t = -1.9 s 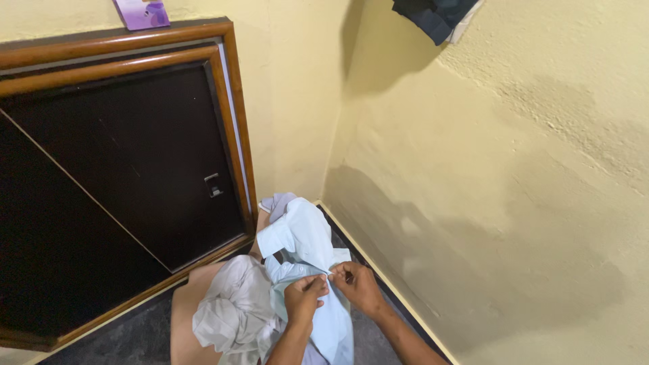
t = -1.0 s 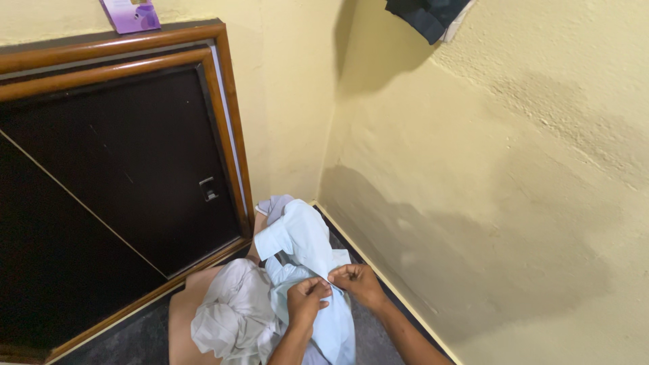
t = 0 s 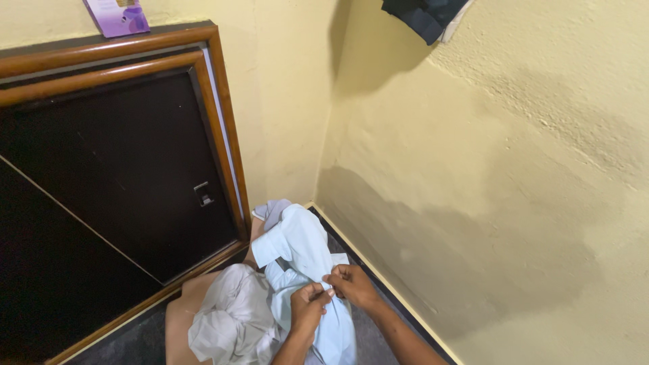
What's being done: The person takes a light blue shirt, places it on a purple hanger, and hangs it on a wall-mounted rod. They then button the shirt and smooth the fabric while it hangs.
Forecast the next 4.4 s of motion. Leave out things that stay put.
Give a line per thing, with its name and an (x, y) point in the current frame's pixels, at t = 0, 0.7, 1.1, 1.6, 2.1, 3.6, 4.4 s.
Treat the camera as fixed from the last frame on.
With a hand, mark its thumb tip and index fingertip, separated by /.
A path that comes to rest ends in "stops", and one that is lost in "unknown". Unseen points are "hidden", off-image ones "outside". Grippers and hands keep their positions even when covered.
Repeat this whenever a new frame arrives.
left hand: (332, 291)/(330, 293) (327, 286)/(327, 291) (327, 287)/(330, 286) (306, 287)/(292, 278) (395, 241)/(390, 242) outside outside
right hand: (325, 277)/(335, 285) (334, 280)/(330, 279) (336, 282)/(331, 277) (344, 276)/(339, 271) (405, 243)/(400, 244) outside unknown

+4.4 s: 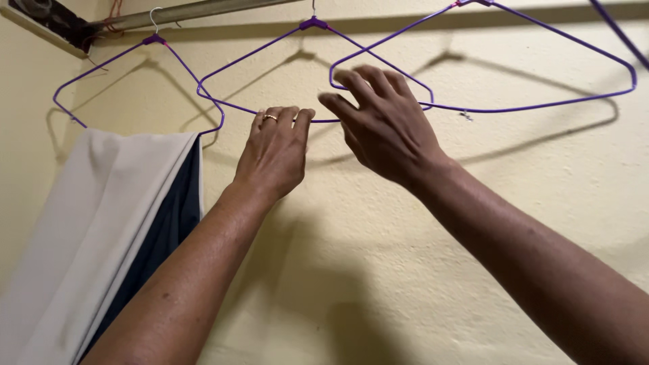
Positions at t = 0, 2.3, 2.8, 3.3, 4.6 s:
purple hanger: (314, 76) hidden (234, 74) (114, 79) hidden

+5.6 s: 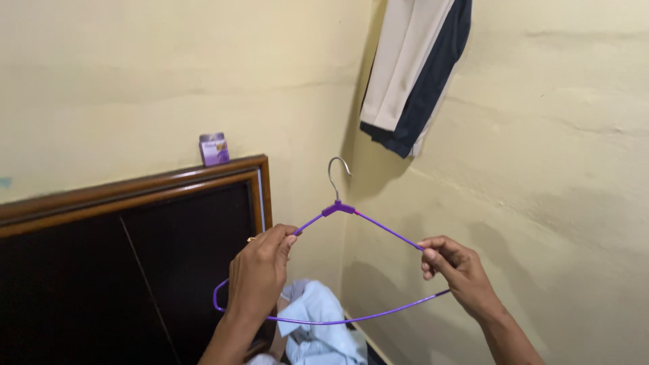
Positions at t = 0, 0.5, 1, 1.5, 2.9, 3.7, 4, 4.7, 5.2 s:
light blue shirt: (319, 326) (319, 326) (319, 326) (319, 326) (320, 318) (351, 268) (353, 254) (340, 250) (333, 254)
purple hanger: (335, 269) (315, 306) (317, 289) (329, 259) (346, 255) (397, 212) (395, 192) (357, 210) (344, 218)
left hand: (294, 236)/(292, 233) (285, 287)/(288, 282) (294, 276)/(296, 273) (264, 278)/(257, 273) (288, 308)/(291, 307) (329, 230)/(337, 231) (324, 213)/(332, 216) (305, 208)/(313, 210) (279, 205)/(288, 206)
right hand: (428, 251)/(418, 249) (353, 270)/(342, 279) (330, 261)/(327, 260) (338, 239)/(336, 238) (365, 235)/(362, 235) (446, 208)/(444, 203) (444, 195)/(442, 190) (400, 207)/(397, 201) (391, 206)/(387, 201)

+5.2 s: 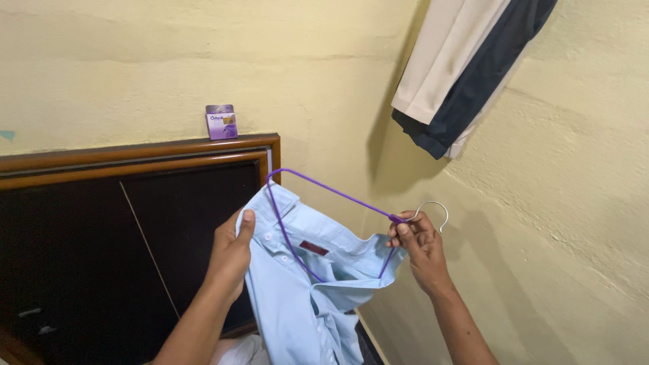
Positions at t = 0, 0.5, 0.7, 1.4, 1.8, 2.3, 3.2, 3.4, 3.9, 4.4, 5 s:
light blue shirt: (309, 284) (307, 287) (307, 285) (293, 288) (298, 287) (314, 290) (349, 296) (350, 292) (381, 304) (375, 302) (413, 286)
purple hanger: (340, 231) (343, 230) (349, 227) (328, 231) (330, 233) (339, 239) (360, 229) (365, 224) (380, 270) (408, 237) (520, 220)
left hand: (254, 210)/(271, 209) (292, 236)/(262, 216) (271, 227)/(261, 212) (244, 203)/(265, 196) (237, 206)/(247, 192) (245, 209)/(260, 208) (276, 229)/(292, 212) (279, 222)/(299, 209) (355, 224)/(374, 214) (385, 240)/(383, 215) (336, 244)/(332, 220)
right hand: (401, 226)/(396, 218) (402, 219)/(398, 216) (413, 218)/(403, 219) (386, 225)/(377, 224) (384, 228)/(377, 229) (390, 229)/(384, 234) (398, 225)/(395, 220) (401, 219)/(402, 219) (381, 272)/(383, 264) (388, 241)/(387, 243) (504, 220)/(497, 218)

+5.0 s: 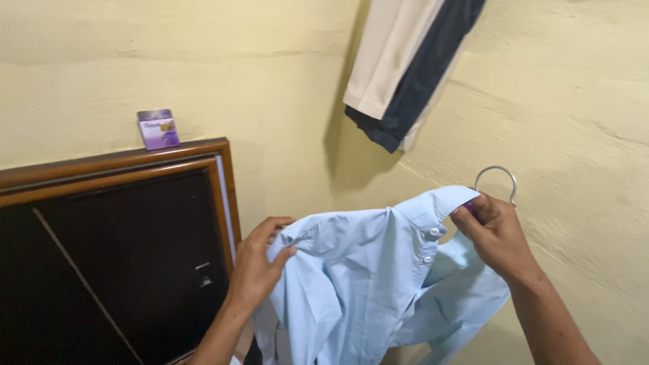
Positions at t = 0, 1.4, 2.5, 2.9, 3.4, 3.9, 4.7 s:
light blue shirt: (375, 284) outside outside outside outside outside outside
purple hanger: (469, 208) outside outside outside (638, 289) (638, 289) (624, 269)
left hand: (297, 250)/(292, 225) (479, 270)/(485, 260) (625, 280)/(617, 273) (641, 310)/(637, 296) (564, 282)/(556, 271) (578, 299)/(587, 266) (574, 269)/(576, 256)
right hand: (455, 209)/(449, 207) outside outside outside/(618, 330) outside outside outside

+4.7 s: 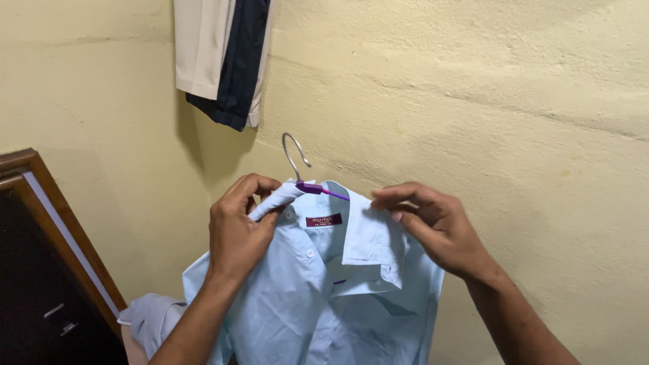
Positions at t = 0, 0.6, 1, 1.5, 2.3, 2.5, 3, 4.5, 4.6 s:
light blue shirt: (319, 289) (322, 286) (332, 282) (313, 287) (321, 286) (327, 285) (323, 284) (316, 286) (310, 282)
purple hanger: (314, 191) (316, 185) (331, 191) (322, 182) (337, 174) (342, 171) (338, 165) (364, 186) (359, 181)
left hand: (282, 200)/(277, 190) (293, 199)/(283, 188) (317, 208)/(308, 195) (302, 196)/(288, 197) (292, 186)/(301, 167) (290, 226)/(282, 209) (267, 211)/(299, 186) (302, 220)/(318, 202) (300, 214)/(313, 199)
right hand: (397, 213)/(378, 196) (401, 225)/(413, 228) (370, 194)/(379, 206) (360, 217)/(371, 194) (380, 208)/(381, 191) (384, 207)/(387, 190) (371, 211)/(385, 177) (369, 224)/(366, 214) (366, 221)/(365, 213)

